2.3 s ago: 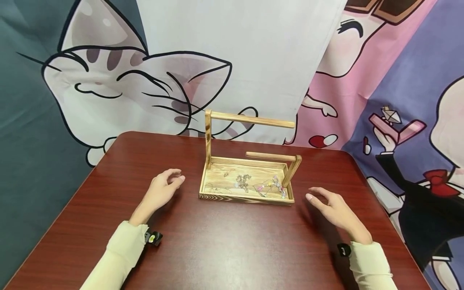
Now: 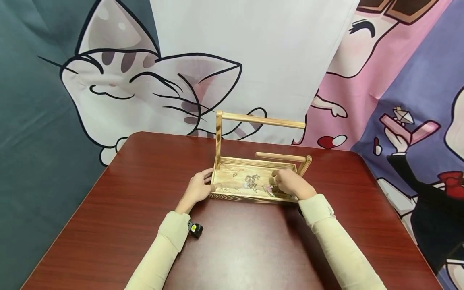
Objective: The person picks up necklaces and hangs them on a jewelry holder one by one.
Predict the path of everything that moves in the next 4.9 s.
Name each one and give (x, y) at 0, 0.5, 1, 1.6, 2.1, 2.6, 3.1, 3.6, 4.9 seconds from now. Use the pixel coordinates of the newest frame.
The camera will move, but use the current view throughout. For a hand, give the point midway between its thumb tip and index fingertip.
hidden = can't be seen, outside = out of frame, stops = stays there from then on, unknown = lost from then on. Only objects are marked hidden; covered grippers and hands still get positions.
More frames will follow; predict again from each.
pink and purple beaded necklace: (271, 189) (274, 190) (275, 191) (280, 191) (280, 191) (281, 192) (280, 190) (281, 188) (267, 176)
right hand: (276, 181) (278, 183) (277, 184) (277, 180) (269, 176) (276, 178) (275, 169) (278, 165) (271, 149)

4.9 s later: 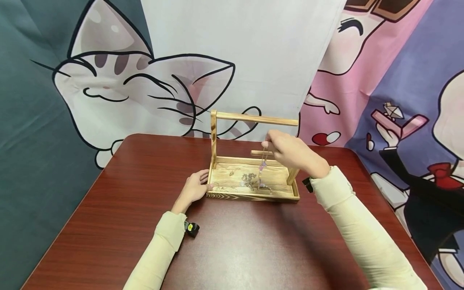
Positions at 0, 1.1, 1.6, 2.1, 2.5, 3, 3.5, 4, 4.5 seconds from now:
pink and purple beaded necklace: (262, 172) (255, 160) (250, 156) (242, 153) (243, 148) (240, 146) (246, 147) (254, 145) (261, 149)
right hand: (266, 146) (263, 131) (253, 124) (247, 121) (243, 114) (246, 110) (251, 113) (259, 114) (271, 116)

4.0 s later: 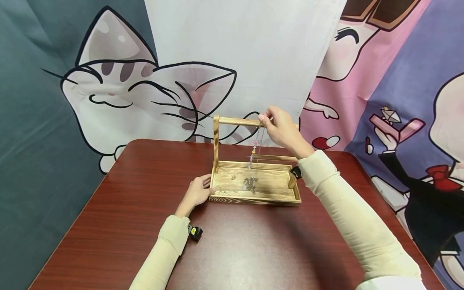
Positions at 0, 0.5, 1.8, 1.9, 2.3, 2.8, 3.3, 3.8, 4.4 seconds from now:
pink and purple beaded necklace: (256, 149) (263, 152) (284, 150) (285, 149) (288, 149) (295, 148) (291, 146) (291, 145) (286, 143)
right hand: (261, 119) (272, 120) (295, 122) (297, 122) (303, 121) (308, 118) (308, 114) (306, 110) (299, 109)

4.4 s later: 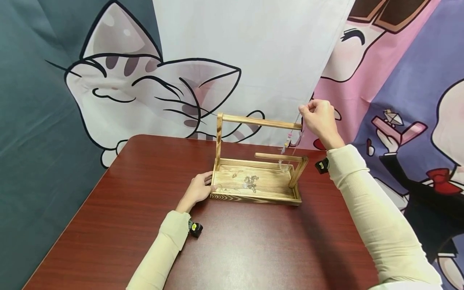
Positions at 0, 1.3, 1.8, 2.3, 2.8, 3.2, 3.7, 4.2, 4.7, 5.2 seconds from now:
pink and purple beaded necklace: (289, 143) (271, 145) (264, 145) (257, 145) (250, 145) (245, 145) (239, 145) (232, 146) (228, 147) (225, 147)
right hand: (303, 109) (281, 113) (272, 113) (263, 113) (256, 113) (249, 113) (241, 113) (235, 113) (230, 112) (229, 112)

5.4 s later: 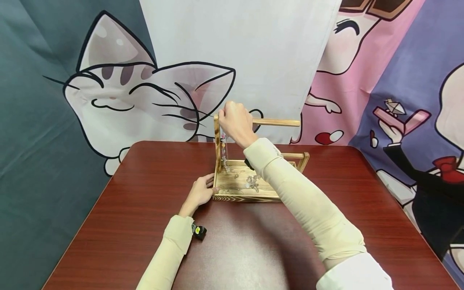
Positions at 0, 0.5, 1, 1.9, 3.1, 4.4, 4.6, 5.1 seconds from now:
right hand: (225, 114) (224, 116) (225, 115) (243, 152) (255, 184) (260, 182) (261, 186) (268, 183)

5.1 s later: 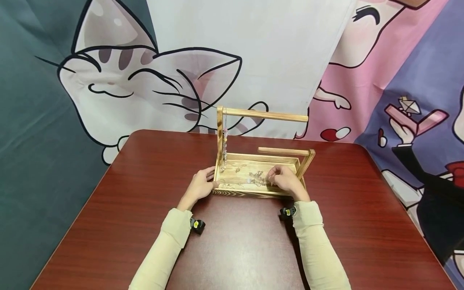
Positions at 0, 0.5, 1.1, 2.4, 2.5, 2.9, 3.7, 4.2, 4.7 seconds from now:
silver chain necklace with round pendant: (257, 178) (259, 179) (263, 179) (270, 174) (270, 174) (270, 173) (269, 161) (268, 154) (265, 151)
right hand: (270, 179) (273, 177) (281, 179) (278, 157) (278, 156) (276, 151) (276, 131) (275, 121) (272, 116)

